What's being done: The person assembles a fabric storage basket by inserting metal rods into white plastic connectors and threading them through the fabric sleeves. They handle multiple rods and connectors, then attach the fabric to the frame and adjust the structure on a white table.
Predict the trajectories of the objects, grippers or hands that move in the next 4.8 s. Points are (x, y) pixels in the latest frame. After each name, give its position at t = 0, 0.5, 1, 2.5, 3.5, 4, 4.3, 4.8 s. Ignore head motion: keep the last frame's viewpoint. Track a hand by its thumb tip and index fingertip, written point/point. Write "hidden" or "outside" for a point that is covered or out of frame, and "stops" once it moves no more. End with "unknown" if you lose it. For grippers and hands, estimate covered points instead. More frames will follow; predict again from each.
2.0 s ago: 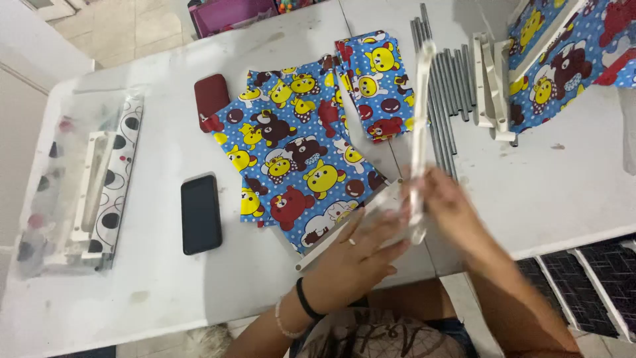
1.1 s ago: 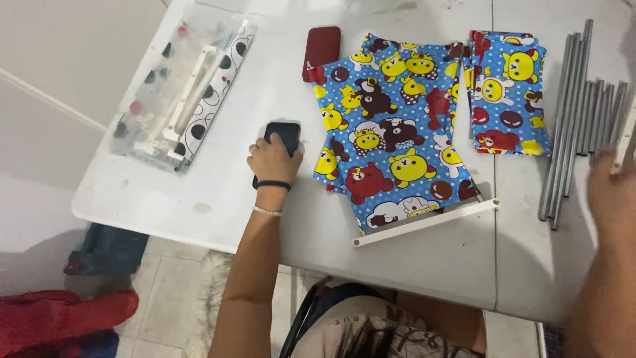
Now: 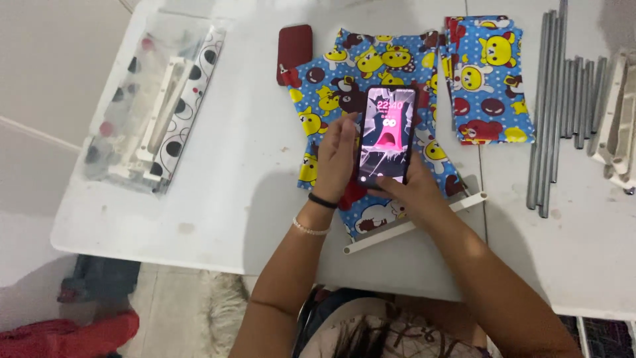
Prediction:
black smartphone: (387, 137) (371, 150) (363, 155) (383, 145) stops
left hand: (346, 123)/(355, 114) (332, 120)/(355, 119) (327, 113)/(346, 118) (361, 139)/(372, 123) (358, 153)/(372, 119) (358, 154)/(372, 120) (361, 153)/(372, 120) (365, 161)/(370, 117)
right hand: (380, 176)/(389, 147) (371, 192)/(374, 158) (370, 196)/(372, 160) (401, 162)/(394, 147) (415, 152)/(389, 152) stops

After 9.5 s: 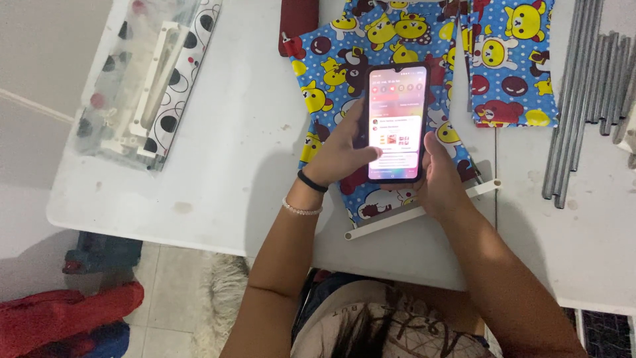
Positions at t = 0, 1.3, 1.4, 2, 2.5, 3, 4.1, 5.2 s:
left hand: (379, 152)/(371, 96) (378, 138)/(373, 91) (376, 138)/(373, 92) (363, 102)/(367, 88) (369, 107)/(373, 91) (377, 138)/(376, 96) (380, 152)/(374, 97) (374, 140)/(377, 96)
right hand: (432, 131)/(399, 135) (435, 132)/(401, 135) (432, 131)/(401, 133) (434, 131)/(401, 123) stops

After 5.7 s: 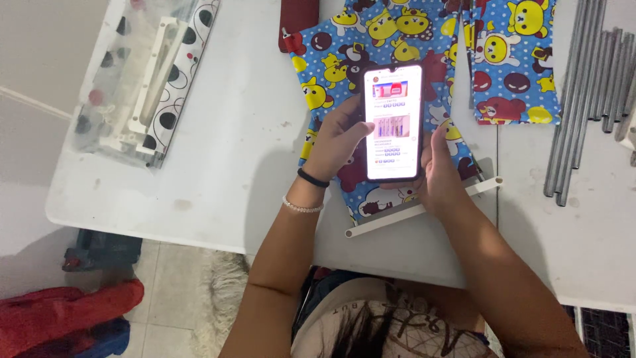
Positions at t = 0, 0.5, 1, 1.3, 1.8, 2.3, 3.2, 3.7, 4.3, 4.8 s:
black smartphone: (393, 122) (391, 123) (393, 121) (392, 122) (394, 120) (393, 121) (399, 117) stops
left hand: (370, 125)/(376, 96) (341, 93)/(359, 88) (375, 129)/(377, 93) (345, 95)/(358, 87) (380, 137)/(378, 95) (375, 139)/(377, 94) (325, 134)/(381, 125) (323, 134)/(379, 122) (325, 129)/(376, 123) (329, 128)/(377, 121)
right hand: (444, 128)/(402, 120) (436, 128)/(403, 119) (448, 125)/(409, 115) (445, 128)/(405, 116) (450, 127)/(402, 116) (445, 124)/(402, 117) (442, 132)/(407, 118) (395, 179)/(395, 134) (392, 181)/(392, 137) (389, 182)/(390, 138)

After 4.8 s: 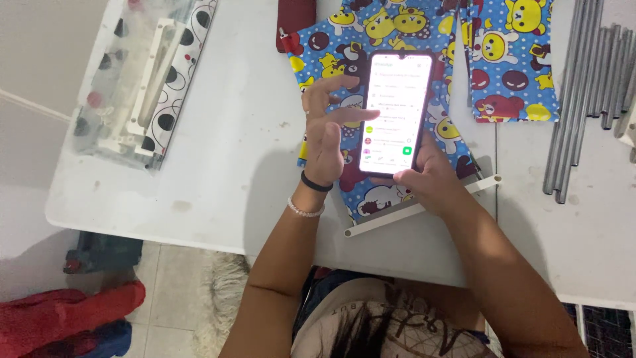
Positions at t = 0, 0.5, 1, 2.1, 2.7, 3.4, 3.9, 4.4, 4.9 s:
left hand: (327, 129)/(375, 120) (333, 132)/(379, 122) (343, 137)/(379, 138) (365, 120)/(367, 83) (365, 117)/(367, 92) (376, 137)/(374, 89) (376, 135)/(373, 91) (372, 137)/(375, 88) (372, 138)/(374, 90)
right hand: (388, 181)/(389, 137) (387, 183)/(386, 137) (390, 179)/(388, 136) (395, 181)/(394, 128) (394, 184)/(392, 130) (398, 177)/(396, 126) (402, 180)/(399, 129) stops

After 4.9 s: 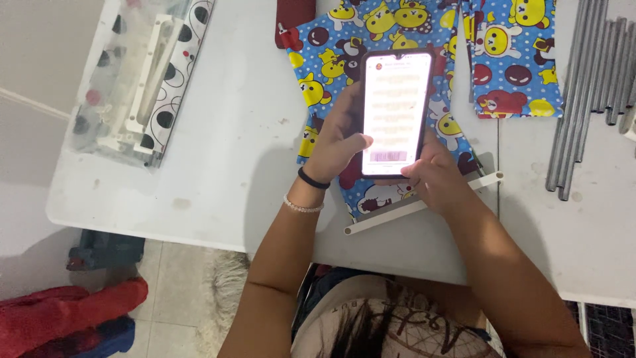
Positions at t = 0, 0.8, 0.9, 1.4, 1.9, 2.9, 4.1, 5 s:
left hand: (371, 134)/(373, 85) (373, 133)/(371, 81) (373, 132)/(372, 81) (366, 121)/(373, 80) (356, 109)/(369, 79) stops
right hand: (399, 173)/(395, 128) (398, 174)/(394, 128) (400, 174)/(393, 126) (401, 172)/(399, 123) (398, 173)/(394, 124) (382, 186)/(387, 134) stops

